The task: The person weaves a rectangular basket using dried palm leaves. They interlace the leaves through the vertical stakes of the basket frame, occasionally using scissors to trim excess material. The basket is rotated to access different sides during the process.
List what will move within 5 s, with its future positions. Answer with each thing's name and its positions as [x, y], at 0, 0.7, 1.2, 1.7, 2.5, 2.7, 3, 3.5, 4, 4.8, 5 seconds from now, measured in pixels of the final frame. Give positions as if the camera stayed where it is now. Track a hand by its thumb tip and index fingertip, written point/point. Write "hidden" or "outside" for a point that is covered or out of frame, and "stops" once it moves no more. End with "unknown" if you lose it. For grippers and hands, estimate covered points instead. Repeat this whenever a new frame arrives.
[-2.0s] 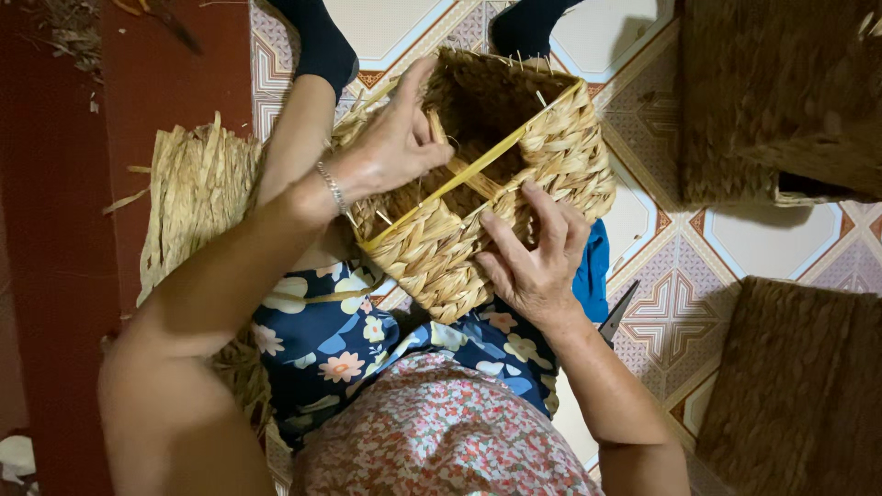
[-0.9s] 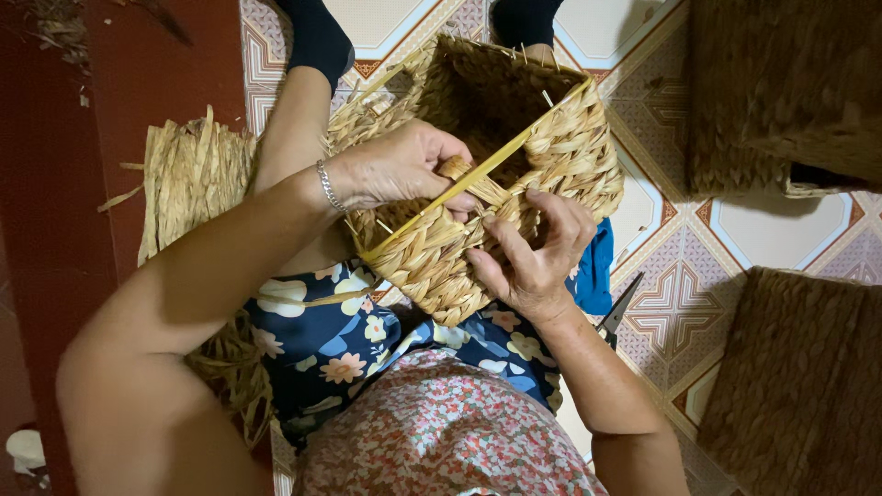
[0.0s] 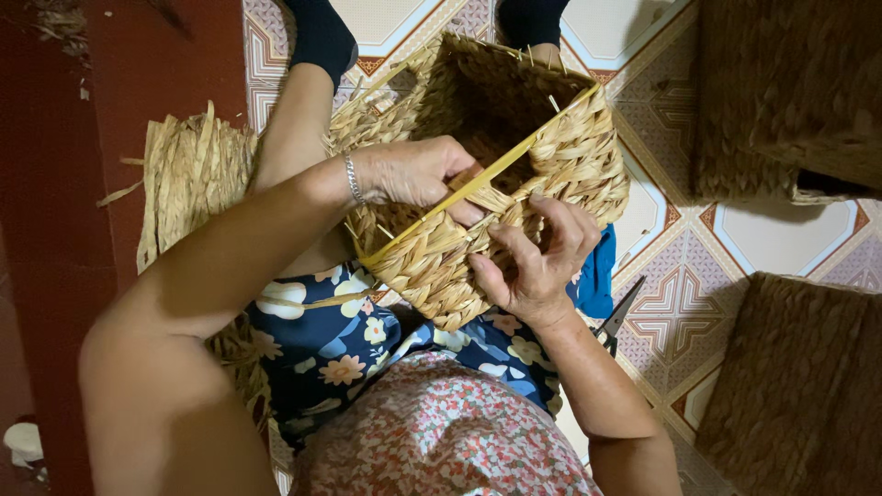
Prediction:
dried palm leaf strip: [478, 189] [480, 186] [478, 180] [484, 279] [459, 176] [464, 188] [466, 185] [440, 166] [456, 203] [475, 206] [477, 204]
left hand: [478, 225]/[486, 211] [482, 217]/[502, 187] [469, 196]/[497, 145] [474, 279]/[498, 242] [410, 138]/[428, 107] [433, 189]/[463, 148] [442, 191]/[485, 156] [439, 161]/[469, 115] [425, 193]/[439, 190] [465, 229]/[479, 212] [473, 228]/[481, 210]
right hand: [472, 252]/[502, 229] [497, 228]/[515, 218] [493, 215]/[507, 220] [507, 305]/[515, 307] [467, 250]/[475, 198] [450, 255]/[474, 193] [444, 242]/[480, 186] [471, 252]/[497, 216] [462, 257]/[484, 225] [472, 251]/[487, 235] [480, 246]/[484, 236]

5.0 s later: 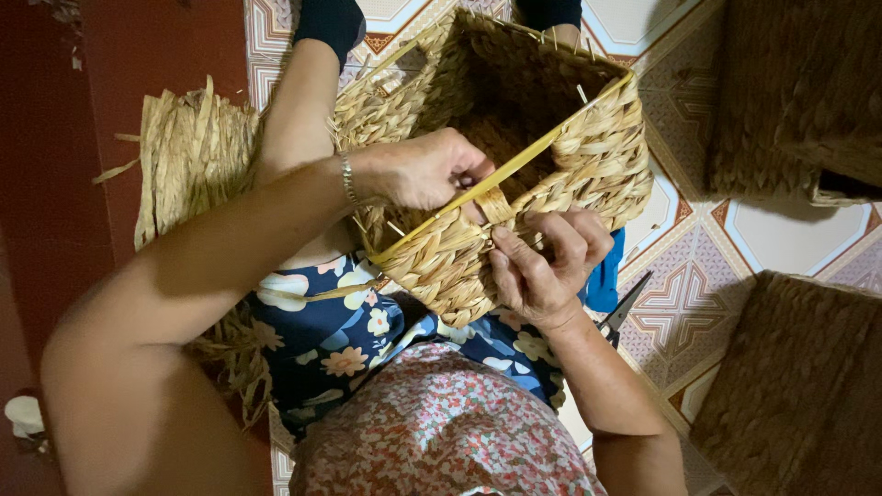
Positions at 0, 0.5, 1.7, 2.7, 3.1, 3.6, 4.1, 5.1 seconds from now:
dried palm leaf strip: [489, 201] [487, 204] [472, 226] [477, 192] [473, 205] stops
left hand: [484, 225]/[492, 207] [477, 225]/[500, 208] [472, 241]/[468, 215] [454, 193]/[472, 184] [444, 210]/[465, 201] [439, 197]/[469, 200] [434, 206]/[467, 200] [452, 212]/[486, 198]
right hand: [492, 245]/[497, 235] [496, 235]/[519, 227] [501, 252]/[515, 238] [476, 251]/[499, 214] [456, 266]/[476, 233] [458, 258]/[470, 236] [459, 260]/[466, 244] [464, 252]/[478, 240]

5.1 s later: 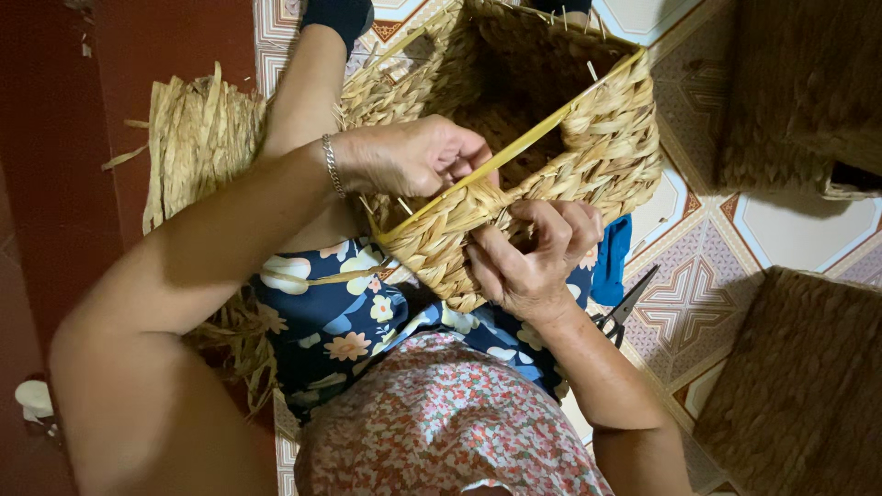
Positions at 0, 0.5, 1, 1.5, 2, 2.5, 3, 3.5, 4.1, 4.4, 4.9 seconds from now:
left hand: [457, 205]/[491, 191] [466, 206]/[475, 193] [451, 207]/[481, 202] [461, 213]/[487, 205] [458, 207]/[473, 198] [451, 203]/[477, 203] [455, 197]/[476, 181] [459, 222]/[452, 179] [429, 237]/[407, 217] [426, 225]/[403, 210] [429, 223]/[420, 202]
right hand: [469, 246]/[483, 235] [468, 241]/[481, 229] [465, 241]/[480, 233] [466, 243]/[479, 236] [470, 236]/[489, 231] [471, 231]/[494, 227] [474, 221]/[494, 221] [456, 250]/[466, 252] [457, 223]/[466, 222] [446, 228]/[457, 227] [443, 240]/[447, 224]

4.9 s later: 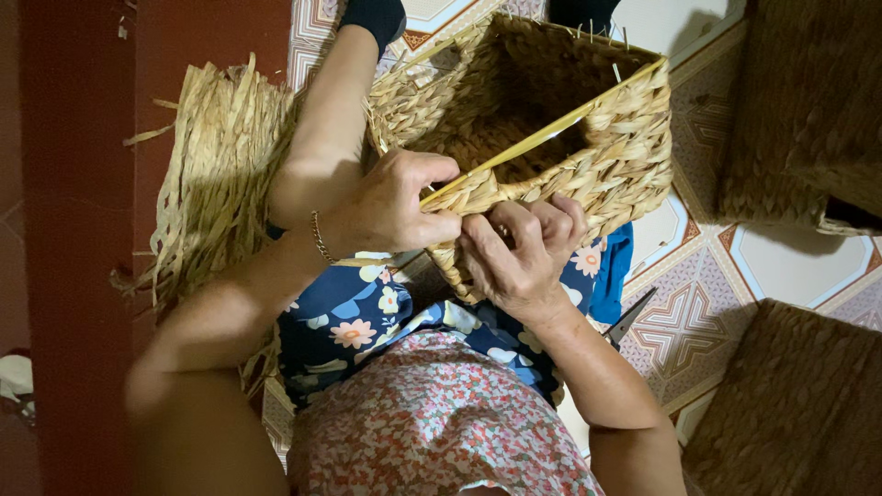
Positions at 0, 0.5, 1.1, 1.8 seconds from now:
left hand: [452, 218]/[444, 197] [460, 229]/[447, 214] [458, 194]/[469, 88] [464, 263]/[441, 242]
right hand: [463, 236]/[469, 220] [624, 220]/[687, 192] [588, 230]/[632, 198] [600, 242]/[629, 189]

